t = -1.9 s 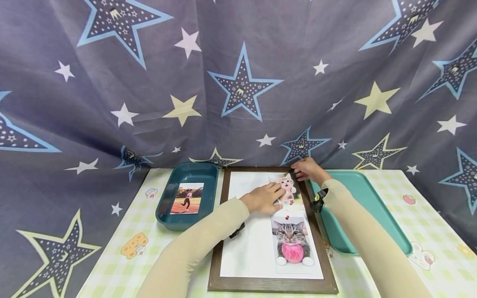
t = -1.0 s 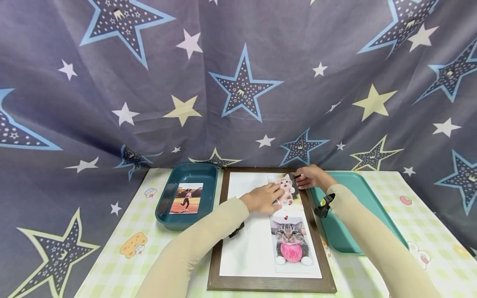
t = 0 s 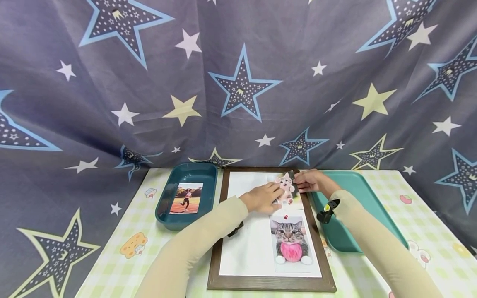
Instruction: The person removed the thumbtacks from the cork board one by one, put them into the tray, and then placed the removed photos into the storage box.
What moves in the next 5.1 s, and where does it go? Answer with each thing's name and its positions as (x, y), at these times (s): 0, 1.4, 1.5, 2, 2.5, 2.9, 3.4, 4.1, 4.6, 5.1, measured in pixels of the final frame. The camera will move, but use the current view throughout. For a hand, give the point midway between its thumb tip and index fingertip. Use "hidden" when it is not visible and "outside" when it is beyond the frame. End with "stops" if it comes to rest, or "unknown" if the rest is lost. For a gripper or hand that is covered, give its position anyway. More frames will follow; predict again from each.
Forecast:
white kitten photo: (285, 190) (284, 190) (284, 189) (284, 189) (283, 187) (282, 184) (277, 179) (260, 172) (246, 168) (237, 168)
left hand: (276, 197) (275, 194) (273, 192) (253, 173) (218, 159) (188, 158) (166, 162) (162, 179) stops
right hand: (287, 178) (287, 180) (287, 180) (287, 180) (286, 177) (287, 173) (282, 168) (266, 161) (254, 159) (246, 158)

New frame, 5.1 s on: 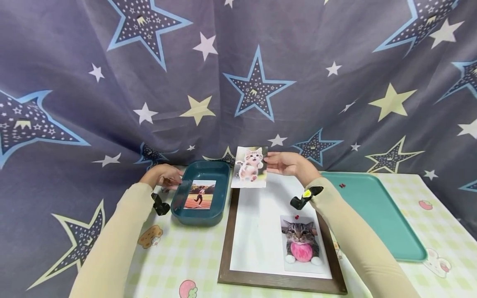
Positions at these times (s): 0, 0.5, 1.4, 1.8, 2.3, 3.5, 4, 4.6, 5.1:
white kitten photo: (250, 167) (238, 170) (223, 178) (220, 182) (217, 185) (211, 190) (210, 191) (208, 191) (201, 194)
right hand: (258, 157) (247, 158) (228, 166) (222, 171) (221, 172) (216, 175) (214, 176) (212, 178) (209, 179)

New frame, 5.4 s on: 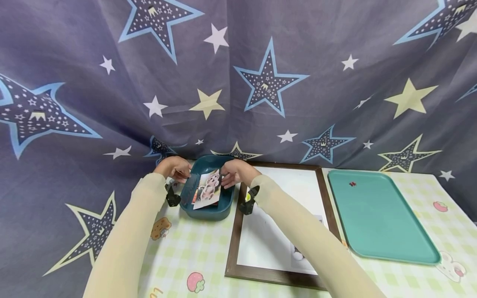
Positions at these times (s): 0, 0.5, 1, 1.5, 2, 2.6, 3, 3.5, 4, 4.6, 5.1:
left hand: (186, 172) (186, 173) (186, 173) (185, 173) (185, 172) (186, 172) (186, 172) (186, 171) (186, 172) (198, 157) (250, 161)

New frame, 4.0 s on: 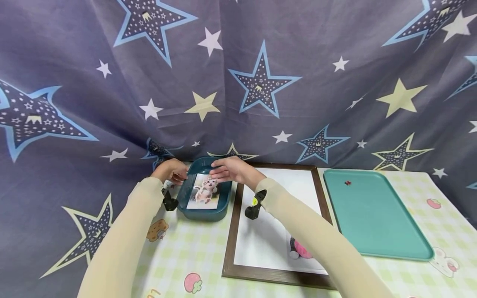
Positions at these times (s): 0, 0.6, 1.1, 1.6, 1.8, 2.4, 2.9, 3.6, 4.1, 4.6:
left hand: (183, 174) (195, 159) (246, 162) (281, 197) (287, 212) (292, 234) stops
right hand: (207, 164) (227, 159) (257, 161) (281, 176) (287, 184) (293, 204) (293, 212) stops

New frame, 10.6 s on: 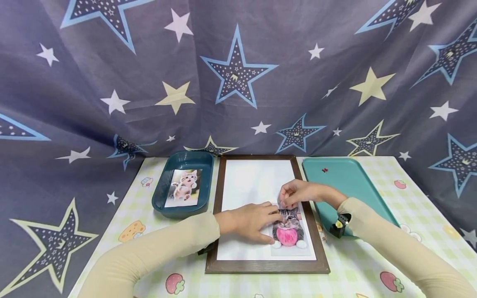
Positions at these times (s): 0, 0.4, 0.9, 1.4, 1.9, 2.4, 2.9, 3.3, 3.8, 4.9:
red thumbtack: (283, 202) (283, 198) (288, 185) (300, 174) (317, 163) (326, 165) (328, 168) (329, 169) stops
right hand: (276, 203) (278, 200) (282, 187) (293, 176) (310, 166) (319, 166) (321, 169) (323, 170) (324, 173) (324, 173)

